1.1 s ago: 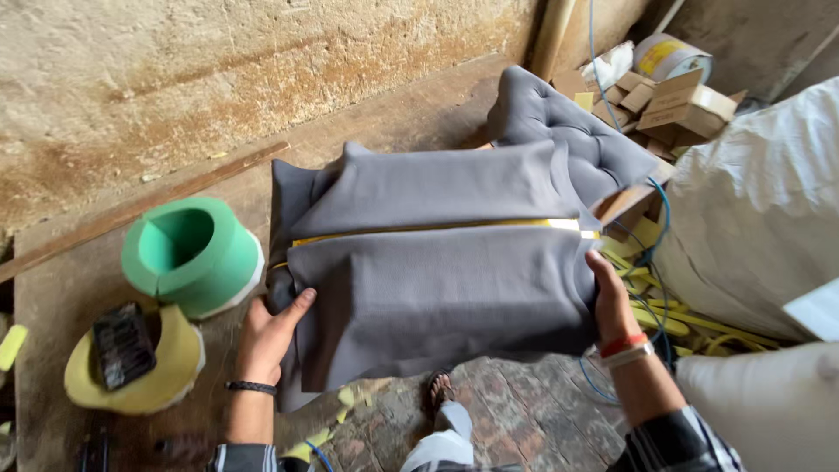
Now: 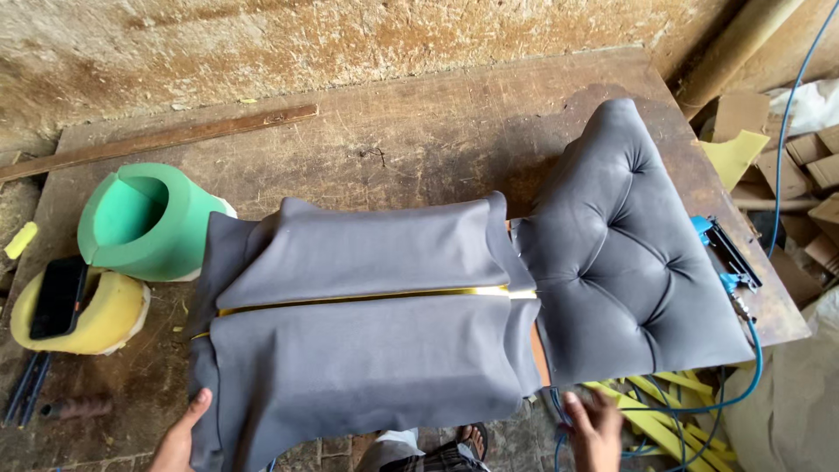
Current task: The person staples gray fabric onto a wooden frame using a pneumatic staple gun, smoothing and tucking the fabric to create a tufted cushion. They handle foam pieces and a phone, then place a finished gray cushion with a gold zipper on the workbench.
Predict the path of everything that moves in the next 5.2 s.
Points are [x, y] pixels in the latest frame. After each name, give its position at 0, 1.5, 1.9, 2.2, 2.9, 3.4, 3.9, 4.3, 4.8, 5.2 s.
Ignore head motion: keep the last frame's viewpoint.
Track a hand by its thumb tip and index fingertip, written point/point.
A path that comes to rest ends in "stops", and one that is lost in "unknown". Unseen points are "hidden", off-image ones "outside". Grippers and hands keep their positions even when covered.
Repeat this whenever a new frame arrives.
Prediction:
gray upholstered wooden frame with tufted end: [485, 308] [525, 148] stops
gray fabric piece with gold strip: [374, 315] [447, 63] [468, 76] [497, 152] [387, 345] [373, 327] [379, 282] [449, 314] [527, 268] [490, 260]
left hand: [210, 386]/[223, 392] [397, 117]/[359, 89] [447, 133]/[422, 126] [422, 223]/[423, 218] [331, 380]/[325, 393] [293, 325]/[299, 318] [304, 309]/[305, 306] [434, 363]/[434, 356] [418, 369]/[421, 357] [289, 370]/[295, 361]
right hand: [565, 391]/[585, 375] [477, 155]/[469, 159] [482, 133]/[473, 148] [541, 224]/[545, 214] [457, 376]/[475, 346] [486, 291]/[493, 281] [514, 267]/[516, 254] [518, 339]/[523, 331] [575, 251]/[576, 244] [475, 293]/[498, 266]

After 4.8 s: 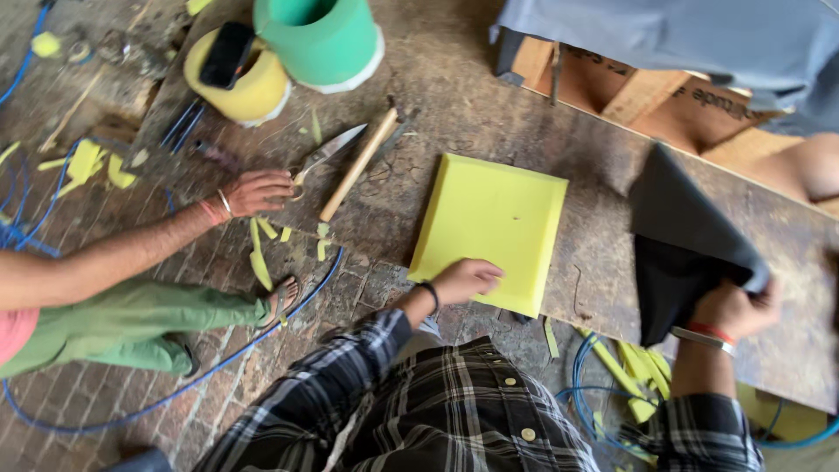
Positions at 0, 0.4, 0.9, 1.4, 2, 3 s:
gray fabric piece with gold strip: [688, 243] [649, 215] [572, 240] [572, 240] hidden hidden
left hand: [495, 285]/[501, 277] [382, 227]/[388, 222] [329, 191]/[337, 186] [353, 87]/[347, 39] [251, 112]/[257, 101] [126, 81]/[124, 56]
right hand: [742, 254]/[752, 247] [590, 244]/[633, 229] [411, 210]/[421, 197] [426, 254]/[435, 249] [366, 197]/[369, 190] [193, 136]/[204, 136]

